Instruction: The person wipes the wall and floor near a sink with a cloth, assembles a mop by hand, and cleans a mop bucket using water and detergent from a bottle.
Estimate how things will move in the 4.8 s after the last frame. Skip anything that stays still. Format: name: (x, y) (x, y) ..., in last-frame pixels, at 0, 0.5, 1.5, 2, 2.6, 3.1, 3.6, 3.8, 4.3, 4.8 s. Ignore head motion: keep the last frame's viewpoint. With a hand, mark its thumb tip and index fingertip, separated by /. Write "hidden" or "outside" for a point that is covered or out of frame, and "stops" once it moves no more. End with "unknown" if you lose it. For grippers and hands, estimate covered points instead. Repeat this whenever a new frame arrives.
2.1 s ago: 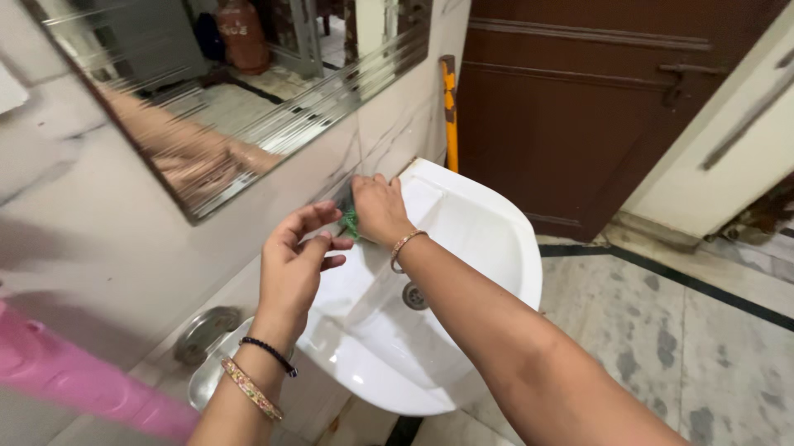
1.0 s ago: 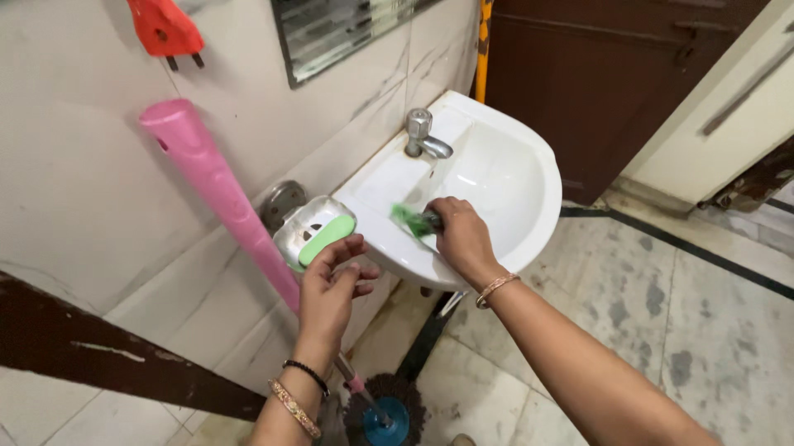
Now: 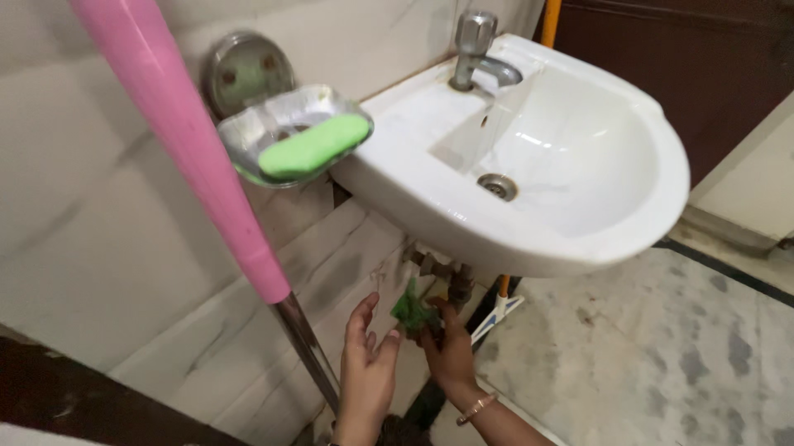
green scrubbing cloth: (416, 311) (404, 233) (415, 198) (424, 204) (415, 262) stops
spin mop with pink handle and blue head: (263, 275) (263, 275) (263, 275) (263, 275) (263, 275) (239, 283) outside outside hidden hidden
left hand: (393, 331)/(373, 297) (386, 295)/(366, 268) (376, 262)/(358, 236) (385, 270)/(366, 244) (385, 306)/(367, 274) (304, 341)/(290, 293) (2, 411)/outside unknown
right hand: (425, 328)/(437, 299) (403, 239)/(411, 225) (395, 214)/(414, 196) (392, 220)/(407, 196) (388, 279)/(390, 262) (312, 325)/(311, 315) (201, 413)/(220, 394) outside/(228, 441) outside/(238, 445) outside/(239, 433)

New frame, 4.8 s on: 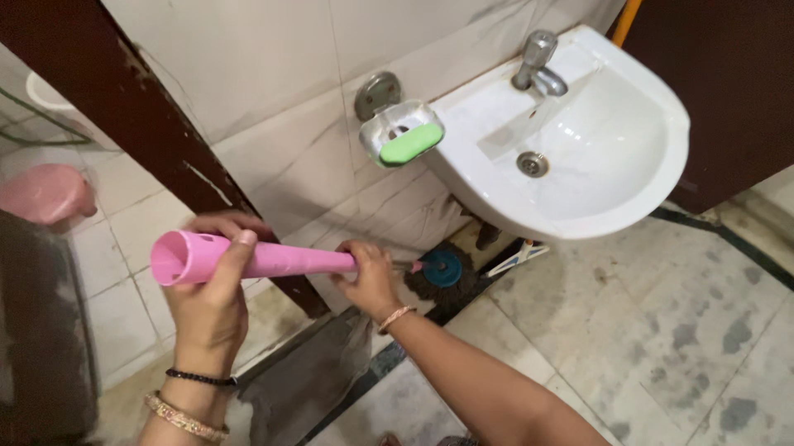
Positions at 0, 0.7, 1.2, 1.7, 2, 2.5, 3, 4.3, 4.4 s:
spin mop with pink handle and blue head: (340, 261) (288, 282) (259, 302) (352, 280) (394, 264) (356, 259) (277, 275) (442, 262) (437, 260)
left hand: (252, 234)/(237, 230) (176, 277)/(167, 271) (160, 308)/(154, 317) (315, 325)/(305, 304) (371, 312)/(363, 290) (310, 307)/(303, 289) (207, 311)/(207, 298) (407, 317)/(402, 298) (398, 315)/(394, 296)
right hand: (333, 279)/(339, 253) (312, 292)/(313, 282) (306, 305)/(307, 292) (395, 285)/(388, 279) (437, 295)/(419, 266) (362, 294)/(357, 274) (288, 298)/(291, 284) (453, 328)/(451, 295) (447, 323)/(443, 291)

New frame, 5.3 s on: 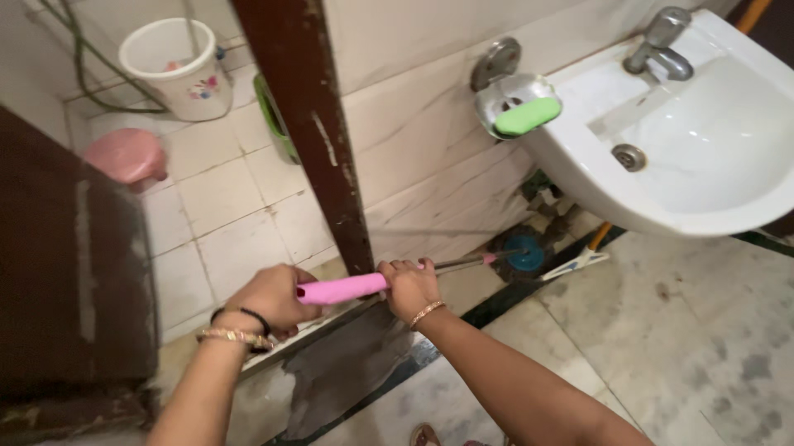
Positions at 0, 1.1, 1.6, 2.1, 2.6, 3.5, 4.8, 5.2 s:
spin mop with pink handle and blue head: (409, 275) (498, 250) (454, 258) (389, 268) (459, 236) (544, 219) (574, 372) (548, 417)
left hand: (320, 312)/(315, 297) (455, 281)/(448, 267) (373, 292)/(366, 277) (288, 274)/(269, 230) (408, 161)/(387, 144) (652, 115)/(640, 94) (723, 332)/(697, 334) (710, 367)/(685, 363)
right hand: (390, 288)/(383, 274) (493, 309)/(485, 278) (430, 292)/(423, 245) (371, 285)/(373, 261) (435, 243)/(436, 235) (500, 232)/(510, 238) (528, 350)/(536, 351) (525, 392)/(525, 401)

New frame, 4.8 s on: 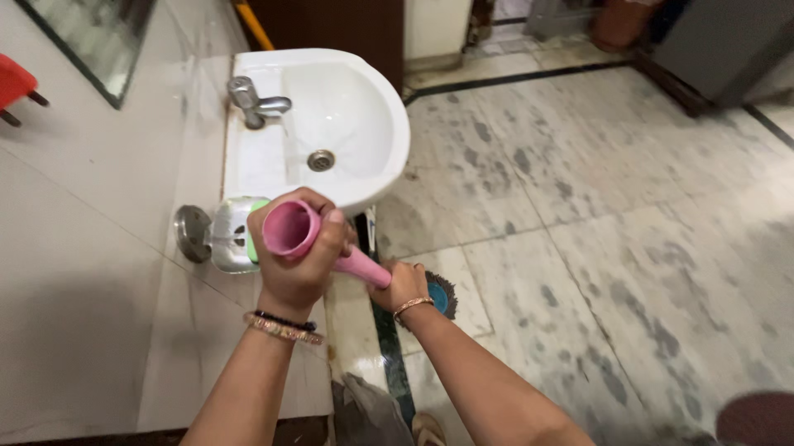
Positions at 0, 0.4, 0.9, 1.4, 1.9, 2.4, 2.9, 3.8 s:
spin mop with pink handle and blue head: (376, 275) (392, 311) (363, 349) (328, 338) (376, 352) (393, 445) outside outside
left hand: (337, 213)/(338, 222) (345, 237)/(343, 245) (290, 255)/(291, 250) (258, 269)/(253, 269) (383, 263)/(376, 267) (414, 421)/(406, 422) outside outside
right hand: (370, 286)/(374, 279) (394, 305)/(401, 307) (366, 333)/(375, 338) (329, 325)/(334, 324) (375, 333)/(383, 332) (399, 407)/(409, 409) outside outside

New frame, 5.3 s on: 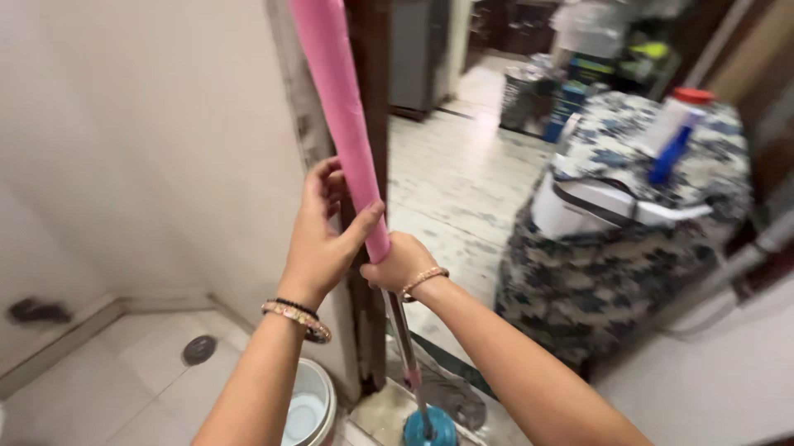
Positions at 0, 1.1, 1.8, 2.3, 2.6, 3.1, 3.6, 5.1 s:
spin mop with pink handle and blue head: (377, 245) (83, 371) (41, 354) outside (19, 389) outside outside outside
left hand: (378, 209)/(339, 160) outside/(155, 445) outside outside outside outside outside outside
right hand: (368, 267)/(376, 271) outside/(34, 439) outside outside outside outside outside outside

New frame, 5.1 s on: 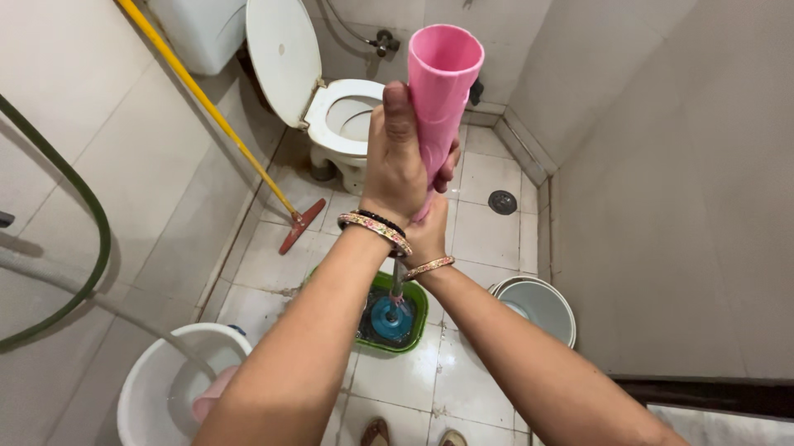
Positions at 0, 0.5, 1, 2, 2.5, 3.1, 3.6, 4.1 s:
spin mop with pink handle and blue head: (419, 213) (424, 214) (424, 217) (405, 204) (406, 154) (452, 163) (440, 186) (434, 183)
left hand: (384, 97)/(455, 132) (397, 114)/(448, 154) (402, 144)/(442, 173) (366, 148)/(384, 147) (319, 139)/(342, 139) (323, 172)/(348, 170) (319, 180)/(344, 179) (321, 183)/(346, 183)
right hand: (374, 205)/(388, 191) (383, 207)/(392, 205) (395, 211)/(397, 209) (385, 189)/(387, 198) (383, 108)/(387, 129) (442, 120)/(442, 136) (430, 154)/(429, 168) (417, 151)/(418, 171)

